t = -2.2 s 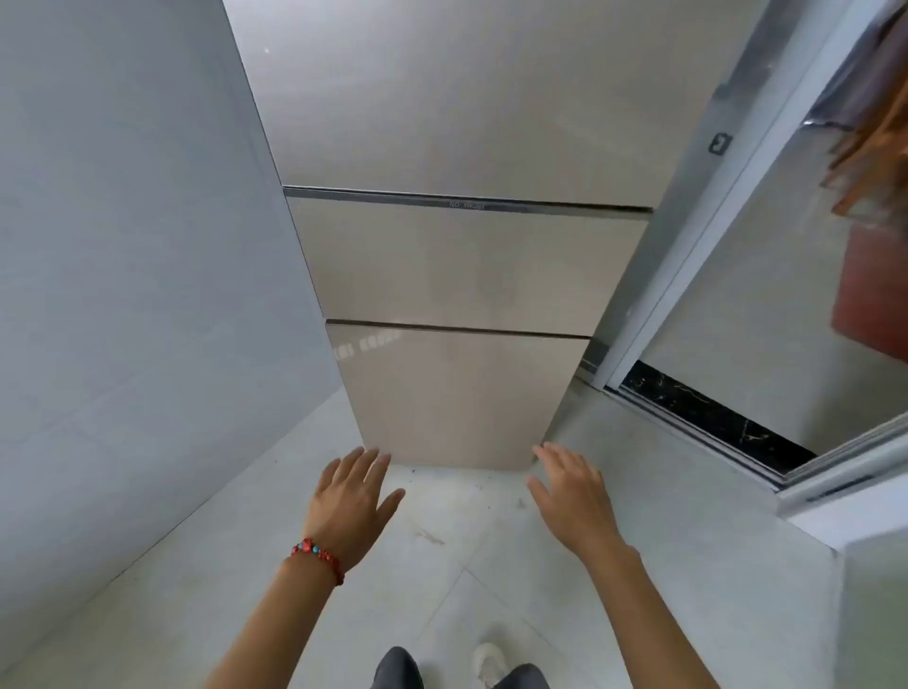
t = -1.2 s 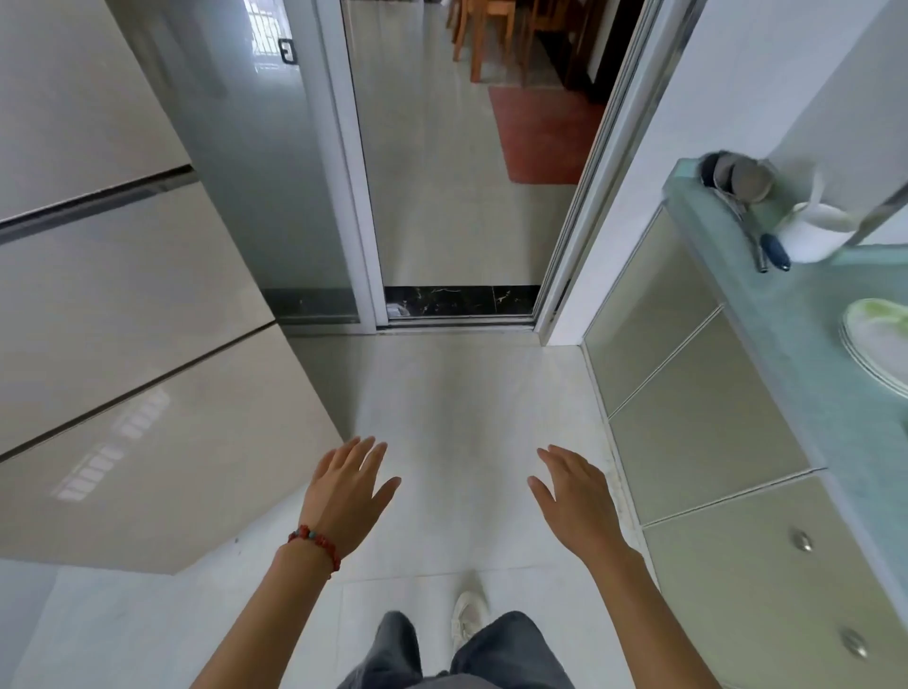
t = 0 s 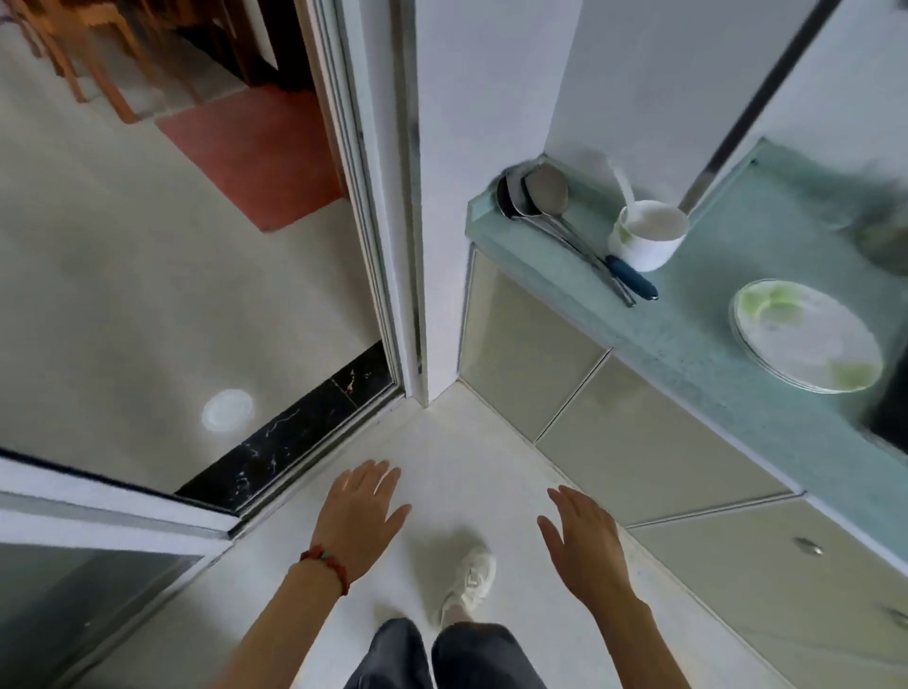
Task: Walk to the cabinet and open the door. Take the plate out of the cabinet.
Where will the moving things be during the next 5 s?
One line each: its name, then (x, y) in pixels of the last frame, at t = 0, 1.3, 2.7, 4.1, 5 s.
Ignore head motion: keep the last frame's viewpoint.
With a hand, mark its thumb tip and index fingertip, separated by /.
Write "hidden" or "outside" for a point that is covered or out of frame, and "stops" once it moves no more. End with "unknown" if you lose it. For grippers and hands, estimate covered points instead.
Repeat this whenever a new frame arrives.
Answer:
left cabinet door: (522, 348) (522, 348) (483, 330) (441, 346) (338, 351)
right cabinet door: (653, 448) (653, 448) (676, 485) (666, 557) outside
left hand: (405, 481)/(383, 502) (588, 343)/(591, 337) (537, 379)/(541, 373) (406, 366)/(406, 358) (511, 453)/(517, 430)
right hand: (542, 511)/(549, 482) (613, 365)/(617, 361) (584, 418)/(591, 427) (631, 600)/(646, 601) (589, 532)/(613, 529)

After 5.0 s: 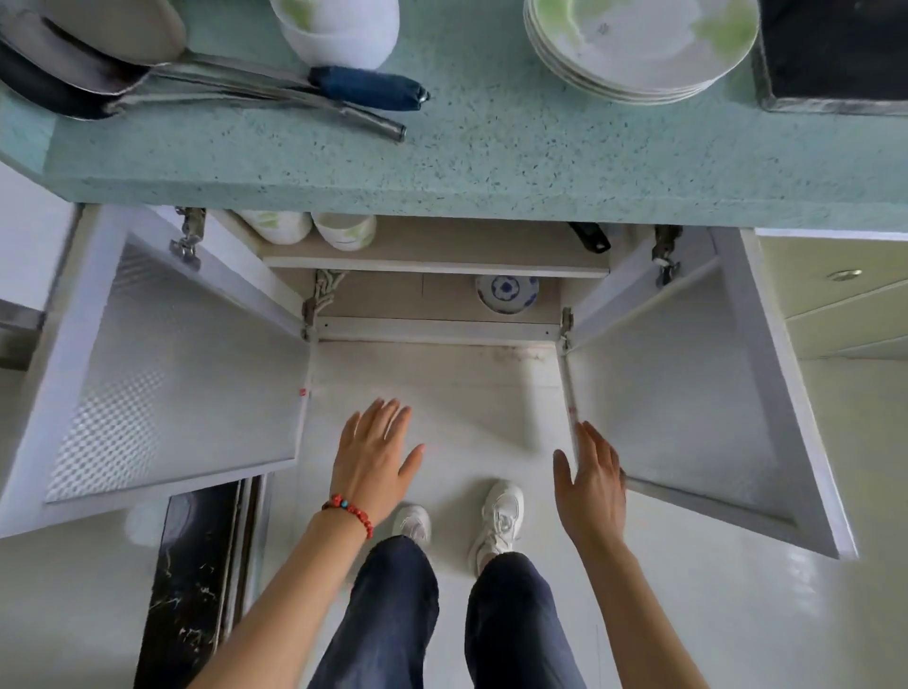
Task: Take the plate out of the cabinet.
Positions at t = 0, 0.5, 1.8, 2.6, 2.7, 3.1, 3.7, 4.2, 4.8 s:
blue and white floral plate: (506, 288) (506, 288) (506, 287) (495, 326) (492, 334) (502, 362) (566, 417) (644, 545) outside
left hand: (417, 445)/(402, 409) (459, 373)/(447, 348) (478, 288)/(484, 284) (467, 330)/(468, 315) (463, 337)/(463, 321) (459, 368)/(463, 348) (479, 418)/(484, 381) (540, 466)/(571, 431) outside
right hand: (560, 452)/(578, 423) (543, 378)/(553, 360) (531, 299)/(527, 298) (525, 344)/(524, 333) (523, 353)/(520, 343) (540, 384)/(536, 373) (616, 465)/(621, 447) (678, 632)/(700, 619) outside

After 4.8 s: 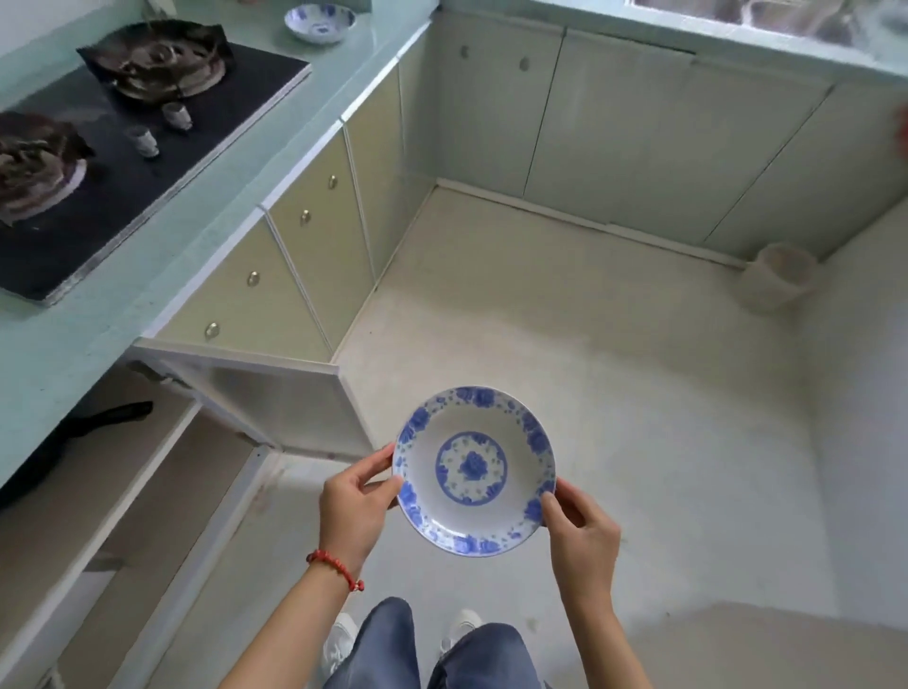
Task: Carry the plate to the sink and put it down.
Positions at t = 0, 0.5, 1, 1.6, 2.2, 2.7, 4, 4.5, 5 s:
blue and white floral plate: (472, 470) (565, 354) (609, 223) (674, 109) (654, 36) outside outside outside outside
left hand: (398, 481)/(396, 446) (496, 350)/(496, 322) (557, 212)/(557, 194) (626, 111)/(625, 95) (616, 39)/(617, 22) (588, 11)/outside outside outside outside
right hand: (542, 496)/(540, 475) (626, 385)/(627, 368) (659, 253)/(663, 236) (717, 128)/(725, 104) (688, 54)/(694, 29) (652, 10)/outside outside outside outside

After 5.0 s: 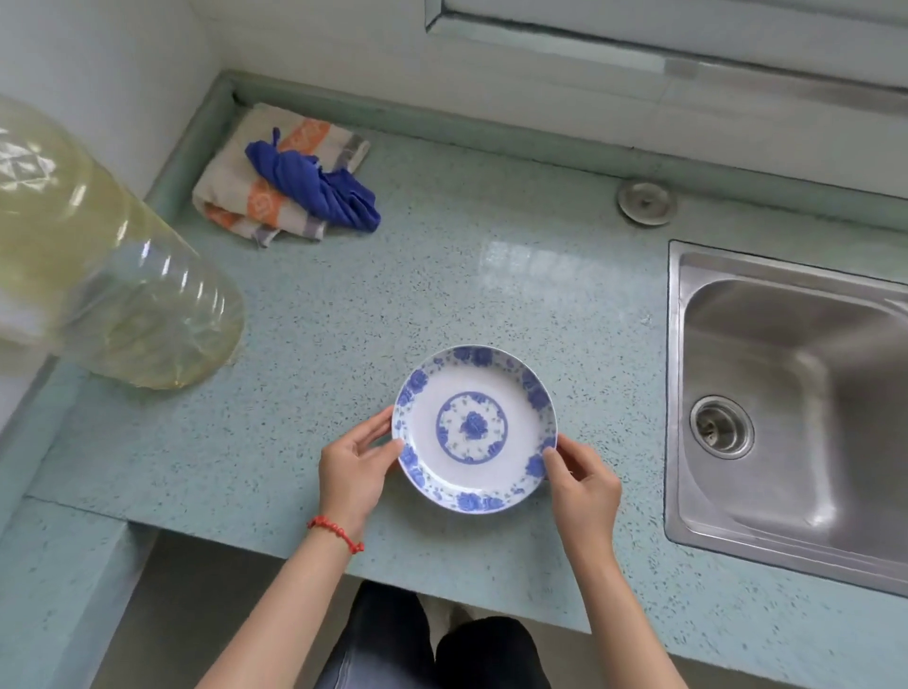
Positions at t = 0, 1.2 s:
blue and white floral plate: (474, 428) (491, 300)
left hand: (402, 443)/(396, 405) (431, 309)/(423, 282)
right hand: (545, 449)/(544, 431) (551, 320)/(556, 311)

